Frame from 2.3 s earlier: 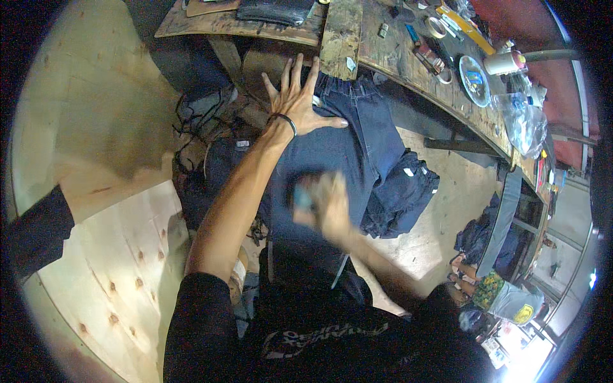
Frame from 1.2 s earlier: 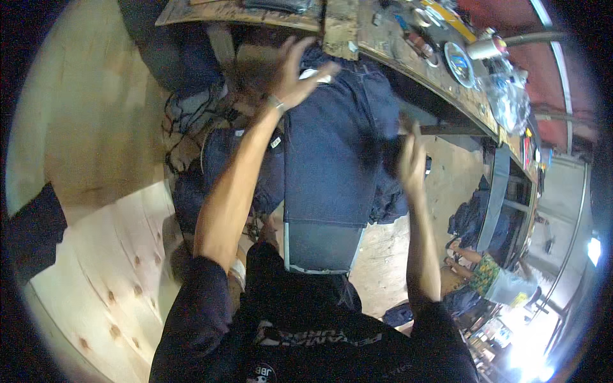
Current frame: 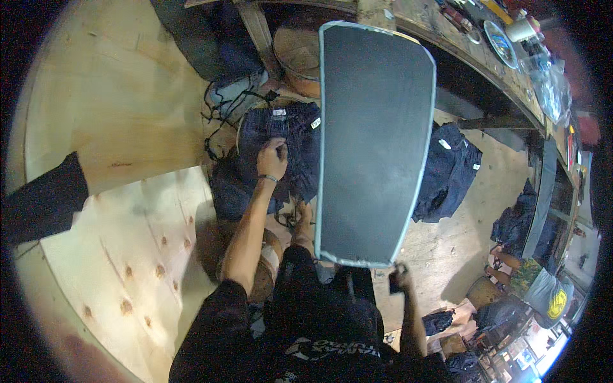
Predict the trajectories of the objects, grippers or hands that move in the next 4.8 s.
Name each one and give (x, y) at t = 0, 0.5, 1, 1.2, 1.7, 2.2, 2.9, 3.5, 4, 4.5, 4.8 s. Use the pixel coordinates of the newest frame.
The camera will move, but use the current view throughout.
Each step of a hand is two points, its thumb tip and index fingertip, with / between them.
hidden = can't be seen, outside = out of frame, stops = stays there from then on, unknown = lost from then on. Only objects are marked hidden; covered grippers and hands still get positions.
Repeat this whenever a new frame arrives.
blue sanding block: (397, 281) (371, 286) (387, 272) (426, 177) (445, 102) (388, 136) (394, 151) (395, 150) (394, 149) (393, 141) (412, 133)
dark denim shorts: (285, 148) (299, 205) (338, 273) (354, 219) (356, 131) (355, 119) (352, 120) (351, 118) (353, 118) (355, 128) (361, 126)
left hand: (285, 145)/(281, 134) (300, 236)/(311, 229) (335, 249)/(309, 243) (368, 133)/(344, 128) (406, 104)/(402, 62) outside outside outside outside (339, 20)/(331, 8) (378, 135)/(375, 97)
right hand: (398, 261)/(394, 262) (359, 285)/(371, 270) (374, 274)/(384, 258) (418, 178)/(435, 155) (429, 100)/(432, 105) (403, 99)/(385, 113) (403, 114)/(393, 120) (403, 115)/(392, 120) (403, 114)/(391, 121) (403, 105)/(389, 119) (434, 99)/(413, 111)

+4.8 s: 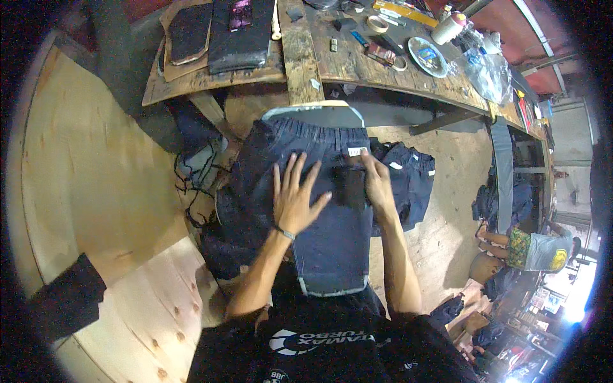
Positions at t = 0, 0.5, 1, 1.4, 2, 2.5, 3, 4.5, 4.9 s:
blue sanding block: (354, 184) (358, 243) (330, 260) (319, 248) (326, 181) (333, 249) (352, 146) (342, 152) (342, 180)
dark denim shorts: (311, 196) (319, 212) (324, 211) (316, 192) (318, 186) (321, 186) (316, 195) (322, 174) (321, 178)
left hand: (328, 194)/(318, 164) (349, 215)/(327, 190) (334, 175)/(340, 163) (342, 166)/(331, 116) (342, 162)/(329, 105) (342, 163)/(325, 108) (319, 157)/(291, 128) (337, 132)/(298, 84) (339, 131)/(310, 84)
right hand: (366, 152)/(352, 163) (356, 234)/(355, 235) (309, 272)/(321, 249) (312, 259)/(317, 238) (316, 227)/(323, 204) (323, 249)/(326, 225) (333, 163)/(352, 139) (338, 165)/(348, 154) (334, 214)/(346, 199)

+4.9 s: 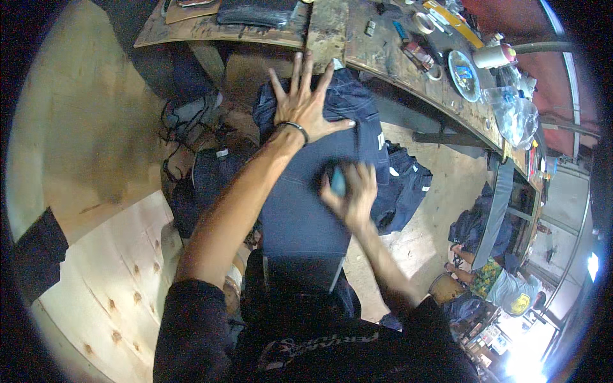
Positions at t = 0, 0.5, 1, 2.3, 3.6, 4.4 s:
blue sanding block: (337, 180) (313, 220) (286, 248) (317, 292) (279, 254) (299, 216)
dark denim shorts: (314, 172) (316, 173) (321, 170) (276, 262) (309, 177) (302, 184)
left hand: (349, 125)/(331, 63) (355, 125)/(341, 61) (349, 130)/(356, 81) (205, 251)/(203, 245) (357, 154)/(370, 92) (348, 173)/(355, 110)
right hand: (318, 215)/(335, 203) (298, 224)/(308, 215) (277, 245)/(284, 221) (294, 298)/(304, 262) (277, 258)/(273, 233) (295, 252)/(298, 228)

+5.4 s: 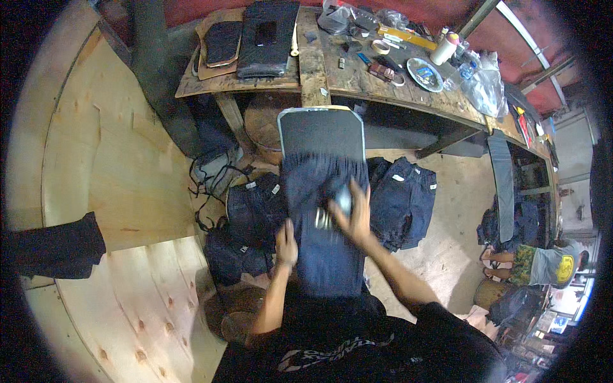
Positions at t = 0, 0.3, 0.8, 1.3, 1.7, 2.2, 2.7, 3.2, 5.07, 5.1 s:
blue sanding block: (342, 199) (239, 209) (338, 115) (349, 137) (348, 135) (309, 180) (329, 237) (343, 220) hidden hidden
dark denim shorts: (324, 220) (336, 230) (324, 187) (317, 185) (319, 183) (331, 180) (330, 186) (325, 188) (405, 198) (405, 198)
dark denim shorts: (255, 201) (255, 201) (255, 201) (255, 201) (255, 201) (255, 201) (255, 201) (255, 201) (263, 210) (264, 208)
left hand: (289, 223)/(287, 220) (274, 240)/(261, 228) (289, 133)/(274, 141) (327, 159)/(311, 163) (321, 141)/(296, 109) (332, 143)/(298, 100) (330, 143)/(292, 103) (329, 141)/(292, 101) (260, 210)/(254, 204) (261, 206)/(254, 199)
right hand: (326, 206)/(351, 179) (233, 226)/(244, 204) (328, 118)/(345, 104) (339, 139)/(356, 128) (336, 138)/(354, 125) (318, 213)/(310, 190) (328, 235)/(322, 212) (337, 221)/(337, 197) (368, 292)/(372, 289) (365, 298)/(369, 295)

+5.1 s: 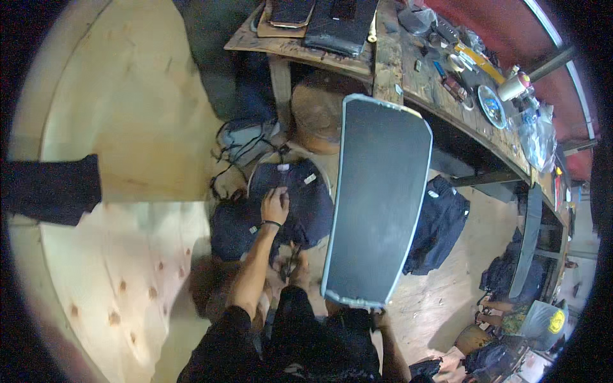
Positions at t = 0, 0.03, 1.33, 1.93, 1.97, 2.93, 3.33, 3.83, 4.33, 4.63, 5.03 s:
blue sanding block: hidden hidden hidden hidden hidden hidden (353, 227) (361, 223) (362, 206) (353, 220) (406, 181)
dark denim shorts: (292, 196) (293, 193) (367, 257) (371, 202) (370, 202) (375, 217) (375, 210) (378, 209) (376, 204) (375, 205) (369, 209)
left hand: (289, 195)/(283, 186) (290, 190)/(284, 180) (387, 193)/(382, 177) (403, 208)/(403, 180) (400, 211)/(398, 185) (379, 185)/(393, 148) (381, 183)/(385, 124) (380, 183)/(384, 120) (379, 183)/(380, 121) (381, 183)/(385, 123) (353, 208)/(323, 188)
right hand: (370, 307)/(374, 305) (365, 313)/(369, 310) (405, 220)/(418, 217) (390, 236)/(409, 233) (391, 236)/(409, 234) (367, 266)/(386, 236) (348, 236)/(353, 204) (353, 249)/(359, 224) (357, 229)/(366, 201) (347, 257)/(350, 234) (394, 189)/(412, 168)

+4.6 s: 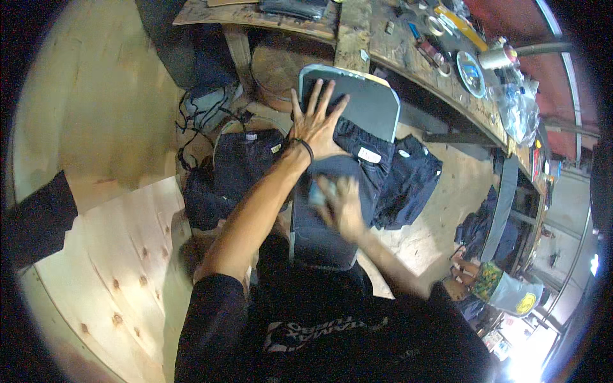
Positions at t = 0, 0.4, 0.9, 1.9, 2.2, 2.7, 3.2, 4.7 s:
blue sanding block: (318, 192) (371, 154) (297, 168) (356, 172) (355, 170) (325, 228) (308, 228) (332, 276)
dark denim shorts: (337, 182) (330, 183) (350, 208) (354, 156) (353, 157) (353, 157) (352, 156) (310, 228)
left hand: (344, 156)/(348, 94) (316, 183)/(284, 163) (289, 208)/(267, 186) (364, 126)/(341, 69) (364, 125)/(341, 69) (371, 128)/(373, 84) (368, 137)/(374, 92) (244, 218)/(241, 205)
right hand: (313, 230)/(315, 208) (358, 162)/(377, 141) (289, 183)/(309, 150) (346, 185)/(363, 175) (340, 192)/(358, 186) (316, 219)/(324, 204) (299, 231)/(309, 208) (324, 273)/(346, 238)

